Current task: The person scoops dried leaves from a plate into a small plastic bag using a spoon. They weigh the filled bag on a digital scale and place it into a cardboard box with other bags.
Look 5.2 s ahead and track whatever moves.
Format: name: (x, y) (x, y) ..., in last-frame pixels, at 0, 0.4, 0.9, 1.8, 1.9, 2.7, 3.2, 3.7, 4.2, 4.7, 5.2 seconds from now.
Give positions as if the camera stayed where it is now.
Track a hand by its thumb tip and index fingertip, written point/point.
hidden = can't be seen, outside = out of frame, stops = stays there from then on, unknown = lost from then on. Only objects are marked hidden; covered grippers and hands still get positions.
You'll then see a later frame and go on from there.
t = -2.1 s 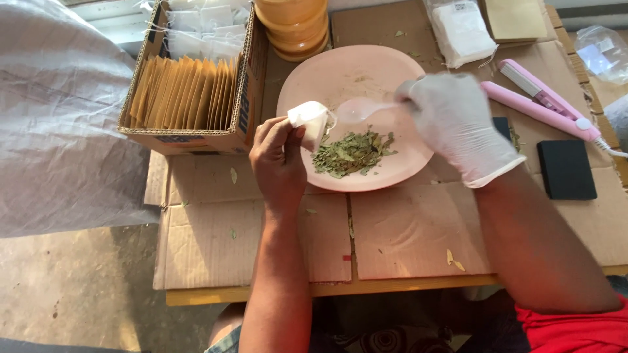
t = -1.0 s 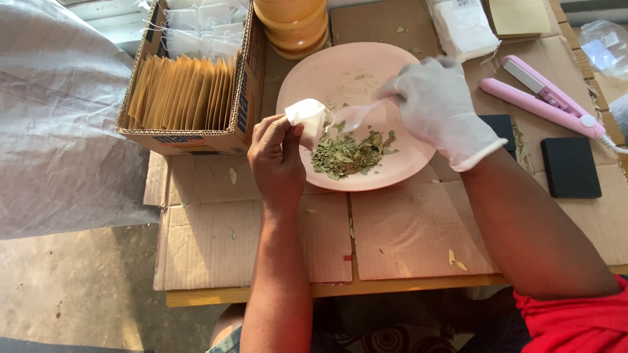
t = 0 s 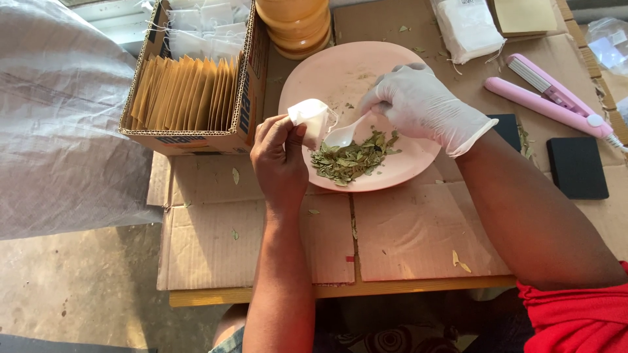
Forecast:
white plastic spoon: (355, 126) (352, 124) (353, 126) (389, 83) (386, 79) (357, 85) (365, 60) (356, 167) (342, 168) (335, 156) (376, 154)
small white tea bag: (311, 122) (311, 121) (311, 120) (329, 128) (333, 130) (329, 126) (322, 120) (301, 113) stops
left hand: (300, 124)/(304, 128) (298, 125)/(303, 128) (299, 124)/(302, 128) (317, 128)/(317, 133) (321, 130)/(323, 132) (317, 127)/(320, 126) (312, 126)/(314, 122) (292, 122)/(295, 120) stops
right hand: (377, 102)/(359, 117) (376, 102)/(360, 115) (376, 103)/(358, 117) (429, 62)/(407, 69) (424, 53)/(401, 66) (417, 58)/(381, 68) (406, 45)/(390, 39) (381, 156)/(373, 156) (368, 157)/(368, 161) (362, 153)/(355, 152) (405, 147)/(398, 148)

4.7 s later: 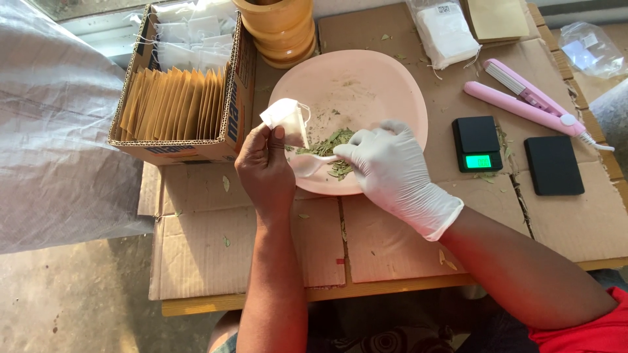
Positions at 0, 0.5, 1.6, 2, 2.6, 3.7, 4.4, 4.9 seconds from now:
white plastic spoon: (322, 161) (361, 158) (369, 124) (369, 126) stops
small white tea bag: (287, 122) (289, 122) (309, 127) (334, 136) (363, 161) (369, 158) (390, 137) (493, 120)
left hand: (277, 129)/(282, 124) (279, 130)/(283, 126) (299, 132)/(302, 130) (323, 137)/(326, 136) (350, 153)/(348, 139) (365, 173)/(364, 160) (362, 160)/(355, 138) (340, 146)/(334, 130)
right hand: (348, 157)/(341, 157) (389, 151)/(383, 152) (392, 129)/(388, 120) (344, 125)/(335, 113) (374, 156)/(357, 151) (381, 149)/(359, 132) (406, 132)/(389, 126) (528, 112)/(495, 80)

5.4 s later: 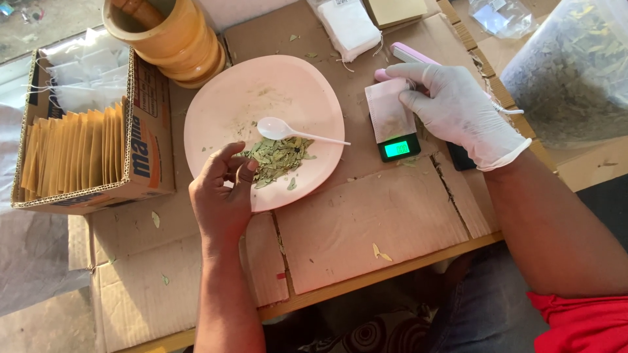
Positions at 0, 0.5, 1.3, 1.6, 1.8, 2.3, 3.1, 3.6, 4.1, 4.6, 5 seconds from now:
small white tea bag: (391, 110) (391, 111) (391, 112) (391, 112) (391, 112) (391, 112) (391, 112) (390, 115) (392, 119) (336, 127) (258, 166)
left hand: (252, 162)/(244, 149) (253, 162)/(246, 151) (253, 163)/(246, 151) (253, 163)/(246, 151) (254, 163)/(246, 151) (253, 163)/(246, 151) (253, 163)/(246, 151) (252, 164)/(246, 152) (254, 163)/(246, 152) (271, 167)/(259, 154) (267, 172)/(224, 140)
right hand: (411, 94)/(380, 78) (410, 92)/(380, 80) (423, 78)/(399, 52) (426, 77)/(401, 50) (430, 77)/(400, 53) (426, 77)/(400, 53) (400, 76)/(381, 68) (393, 86)/(376, 79) (397, 83)/(397, 106) (357, 96)/(344, 105) (265, 144)/(263, 147)

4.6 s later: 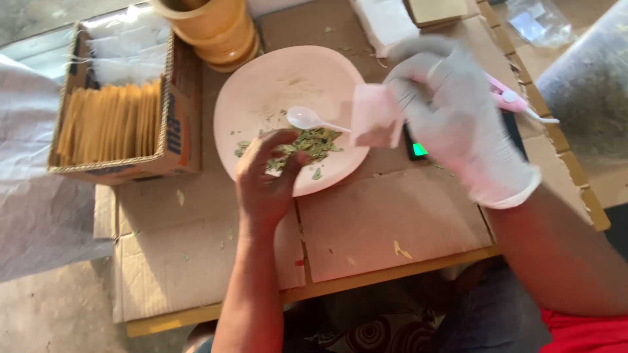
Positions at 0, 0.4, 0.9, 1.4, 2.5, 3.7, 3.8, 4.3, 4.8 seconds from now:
white plastic spoon: (322, 124) (322, 124) (322, 124) (324, 119) (322, 110) (329, 106) (335, 99) (315, 125) (311, 119)
small white tea bag: (377, 116) (292, 149) (270, 143) (266, 140) (245, 138) stops
left hand: (305, 152)/(295, 137) (300, 157)/(261, 121) (270, 145)/(246, 132) (258, 143)/(242, 136) (226, 140)/(223, 132) stops
right hand: (403, 86)/(388, 95) (302, 128)/(300, 131) (332, 128)/(328, 119) (336, 123)/(332, 119) (355, 96)/(323, 99) (357, 91)/(335, 99) (370, 85)/(340, 88) (325, 110)/(317, 119) (323, 108)/(313, 113)

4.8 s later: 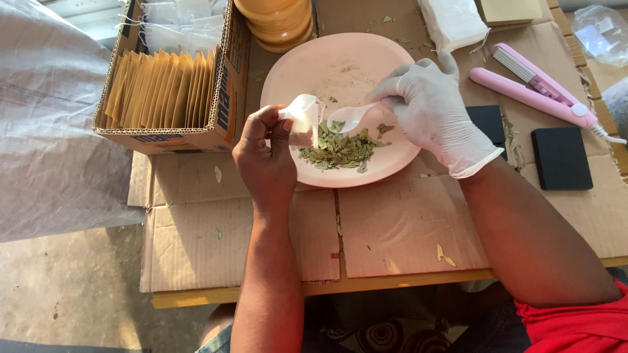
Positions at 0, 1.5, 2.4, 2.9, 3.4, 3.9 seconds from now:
white plastic spoon: (361, 111) (352, 85) (377, 81) hidden hidden hidden
small white tea bag: (303, 121) (322, 138) (319, 128) (327, 120) (351, 133) (352, 136)
left hand: (286, 119)/(283, 112) (309, 128)/(301, 105) (304, 125)/(297, 106) (310, 124)/(300, 107) (335, 129)/(328, 111) (340, 138)/(342, 122)
right hand: (379, 100)/(368, 104) (382, 69)/(363, 68) (401, 73)/(398, 71) (340, 120)/(339, 104) (357, 126)/(355, 113) (353, 129)/(346, 110)

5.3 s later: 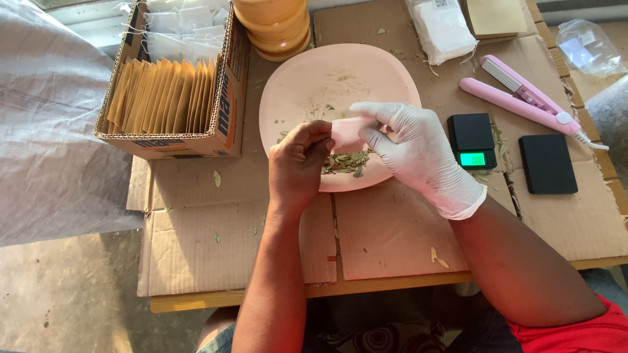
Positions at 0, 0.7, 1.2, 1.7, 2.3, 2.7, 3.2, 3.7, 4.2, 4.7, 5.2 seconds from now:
small white tea bag: (350, 134) (350, 135) (347, 133) (351, 131) (481, 106) (502, 111) (491, 119) (487, 121) stops
left hand: (327, 141)/(327, 127) (332, 143)/(329, 127) (340, 144)/(336, 128) (341, 146)/(337, 129) (332, 134)/(327, 125) (335, 135)/(329, 126) stops
right hand: (358, 128)/(351, 111) (359, 126)/(353, 110) (357, 123)/(354, 118) (364, 118)/(361, 112) (505, 94)/(495, 91) (520, 99)/(504, 98) (512, 104)/(494, 105) (521, 103)/(497, 98) (521, 100)/(489, 87) (520, 102)/(493, 96) (521, 99)/(490, 87)

